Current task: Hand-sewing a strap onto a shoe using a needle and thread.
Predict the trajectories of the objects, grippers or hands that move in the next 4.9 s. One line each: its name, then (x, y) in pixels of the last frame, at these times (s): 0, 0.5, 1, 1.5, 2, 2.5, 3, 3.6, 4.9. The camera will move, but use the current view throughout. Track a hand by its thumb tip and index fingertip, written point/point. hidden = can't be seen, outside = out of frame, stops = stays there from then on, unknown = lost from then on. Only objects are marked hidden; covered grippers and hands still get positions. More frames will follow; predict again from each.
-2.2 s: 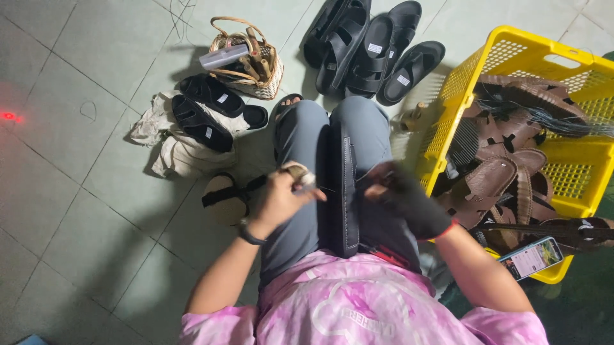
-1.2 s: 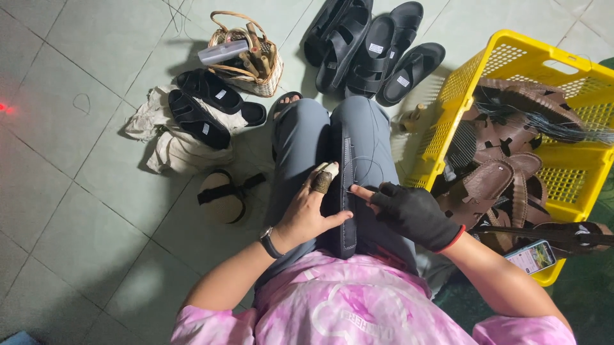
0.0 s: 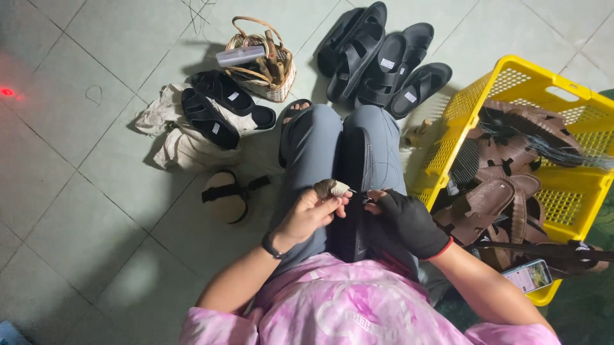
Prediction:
sewing awl needle: (365, 196) (369, 200) (379, 199) (377, 202) (442, 176) (371, 190) (388, 199) (375, 191) (367, 198)
thin dark thread: (355, 193) (360, 195) (372, 190) (374, 184) (392, 187) (351, 192) (360, 195) (320, 185) (375, 185)
left hand: (339, 196)/(345, 196) (355, 202)/(350, 191) (369, 213)/(356, 213) (367, 212)/(353, 216) (367, 218)/(355, 214) (349, 201)/(340, 210) (353, 199)/(339, 195) (274, 156)/(269, 150) (365, 221)/(356, 164)
right hand: (372, 212)/(374, 196) (388, 224)/(383, 205) (388, 220)/(382, 205) (393, 220)/(392, 204) (430, 192)/(428, 187) (377, 210)/(376, 192) (369, 208)/(369, 205) (386, 207)/(375, 180) (373, 213)/(370, 187)

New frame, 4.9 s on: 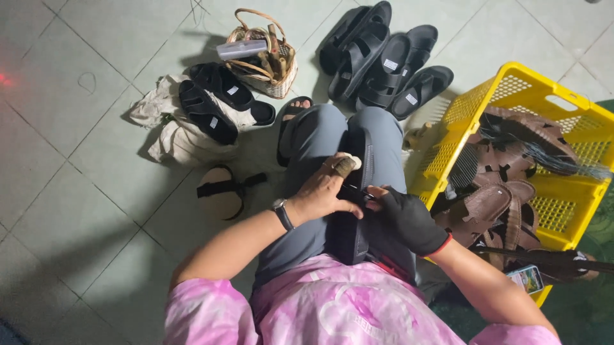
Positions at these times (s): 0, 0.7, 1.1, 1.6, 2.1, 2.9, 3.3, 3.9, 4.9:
sewing awl needle: (366, 196) (367, 194) (400, 193) (372, 199) (409, 176) (386, 192) (381, 185) (374, 185) (377, 190)
thin dark thread: (376, 182) (354, 190) (378, 190) (370, 192) (385, 178) (348, 184) (343, 180) (408, 193) (408, 196)
left hand: (365, 218)/(358, 160) (350, 197)/(347, 178) (371, 196)/(363, 183) (368, 204)/(358, 205) (358, 199)/(333, 193) (355, 197)/(337, 176) (339, 186)/(322, 171) (363, 205)/(352, 158) (370, 209)/(361, 162)
right hand: (373, 210)/(370, 185) (374, 211)/(370, 188) (412, 215)/(399, 196) (387, 214)/(381, 200) (395, 199)/(396, 159) (368, 196)/(365, 189) (372, 195)/(370, 181) (385, 201)/(371, 179) (385, 207)/(374, 180)

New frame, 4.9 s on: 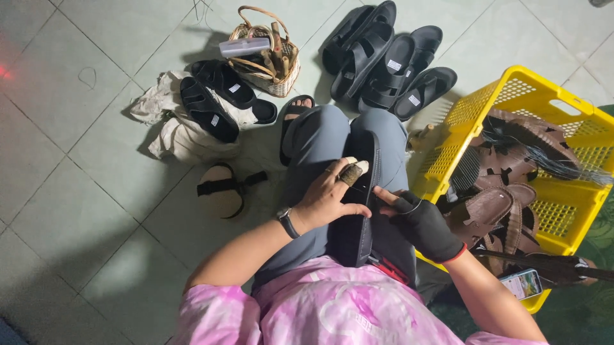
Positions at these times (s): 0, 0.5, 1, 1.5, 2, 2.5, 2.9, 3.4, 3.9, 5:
sewing awl needle: (380, 196) (379, 198) (377, 194) (374, 193) (375, 193) (392, 198) (379, 217) (374, 197) (479, 165) (413, 216)
thin dark thread: (411, 203) (409, 207) (405, 198) (363, 189) (358, 191) (381, 194) (374, 204) (372, 190) (405, 178) (397, 195)
left hand: (372, 215)/(364, 168) (372, 217)/(363, 168) (374, 217)/(364, 168) (347, 198)/(357, 196) (353, 197)/(347, 178) (379, 202)/(366, 173) (379, 202)/(367, 204) (377, 208)/(359, 209) (359, 204)/(348, 176) (392, 210)/(386, 196)
right hand: (387, 214)/(377, 186) (395, 216)/(378, 191) (384, 211)/(378, 188) (378, 208)/(379, 192) (388, 213)/(378, 190) (413, 217)/(398, 192) (393, 232)/(389, 221) (392, 214)/(388, 196) (479, 172)/(483, 158) (419, 241)/(415, 199)

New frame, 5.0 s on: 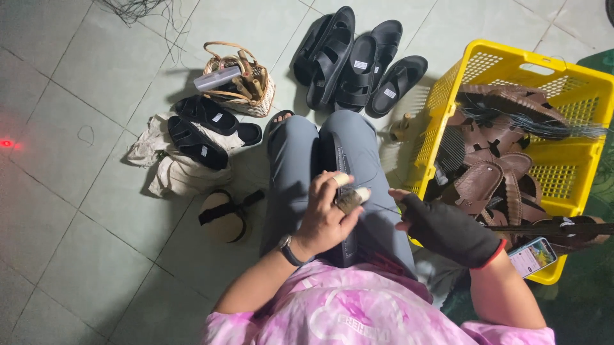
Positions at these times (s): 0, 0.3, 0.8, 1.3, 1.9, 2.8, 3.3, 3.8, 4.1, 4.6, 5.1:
black sandal with stitched sole: (341, 196) (341, 196) (342, 199) (339, 201) (337, 212) stops
sewing awl needle: (397, 208) (378, 205) (399, 173) (506, 99) (362, 194) (360, 199) (374, 189) (359, 213) (348, 199) (360, 211) (386, 168)
thin dark thread: (374, 192) (368, 173) (366, 188) (398, 159) (316, 179) hidden hidden hidden (328, 200) (333, 176) (338, 151)
left hand: (368, 208)/(358, 195) (380, 210)/(357, 199) (372, 245)/(359, 215) (344, 213)/(326, 181) (268, 151)/(291, 149) (320, 204)/(295, 199) (263, 199)/(257, 178) (321, 214)/(311, 210) (294, 214)/(318, 219) (331, 219)/(318, 212) (318, 181)/(318, 173)
right hand: (408, 232)/(396, 191) (395, 229)/(391, 179) (388, 190)/(392, 165) (498, 93)/(520, 80) (359, 201)/(355, 193) (343, 204)/(345, 200) (366, 205)/(366, 180) (358, 224)/(350, 209) (355, 222)/(348, 207) (356, 225)/(348, 220) (380, 191)/(375, 179)

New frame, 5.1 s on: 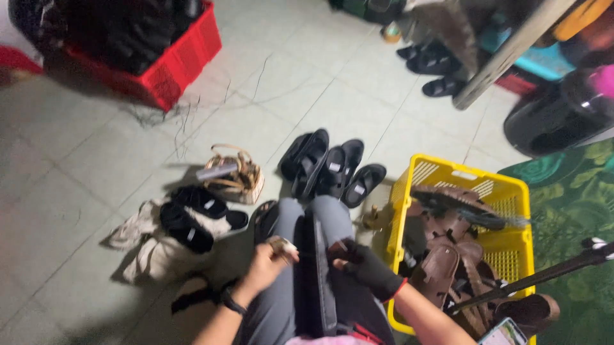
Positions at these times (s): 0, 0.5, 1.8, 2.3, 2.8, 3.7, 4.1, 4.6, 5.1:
black sandal with stitched sole: (319, 273) (317, 231) (321, 246) (324, 246) (319, 242) stops
sewing awl needle: (342, 248) (327, 216) (329, 236) (332, 231) (346, 224) (374, 208) (338, 236) (339, 226) (324, 224)
thin dark thread: (305, 234) (308, 216) hidden (322, 229) (333, 229) (335, 244) (302, 218) (309, 232) (293, 229)
left hand: (291, 261)/(290, 253) (315, 224)/(304, 197) (328, 245)/(312, 212) (315, 235)/(317, 229) (329, 233)/(321, 224) (318, 236)/(303, 234) (275, 196)/(295, 196) (317, 239)/(298, 226) (275, 224)/(271, 206)
right hand: (340, 267)/(336, 258) (340, 228)/(329, 212) (339, 246)/(328, 231) (336, 239)/(332, 227) (359, 239)/(350, 227) (388, 214)/(384, 207) (336, 245)/(334, 242) (328, 237)/(328, 236) (342, 235)/(326, 215)

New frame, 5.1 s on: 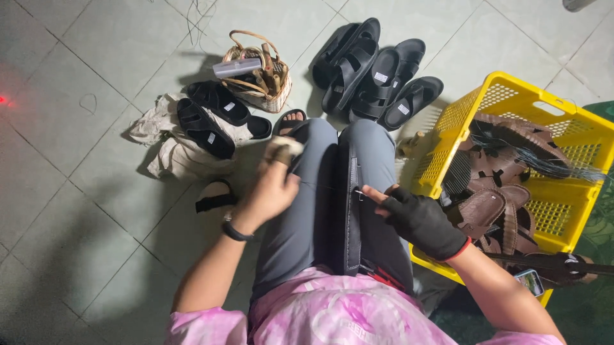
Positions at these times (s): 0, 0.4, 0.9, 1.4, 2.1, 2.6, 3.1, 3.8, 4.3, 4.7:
sewing awl needle: (363, 193) (364, 192) (365, 193) (359, 194) (371, 199) (377, 197) (379, 219) (428, 161) (386, 193) (378, 186)
thin dark thread: (321, 187) hidden hidden hidden (360, 196) (361, 195) (370, 209) (385, 182) (347, 190) (336, 186)
left hand: (298, 174)/(297, 150) (353, 213)/(345, 171) (354, 215)/(346, 170) (357, 220)/(349, 171) (342, 207)/(351, 204) (352, 202)/(355, 181) (363, 203)/(358, 208) (355, 205)/(331, 196) (328, 178)/(333, 181) (344, 200)/(318, 177)
right hand: (382, 212)/(369, 184) (377, 209)/(368, 193) (385, 212)/(363, 188) (374, 211)/(357, 186) (376, 213)/(374, 195) (387, 214)/(378, 195) (398, 230)/(387, 212) (427, 186)/(429, 174) (368, 210)/(368, 202) (356, 198)/(359, 196)

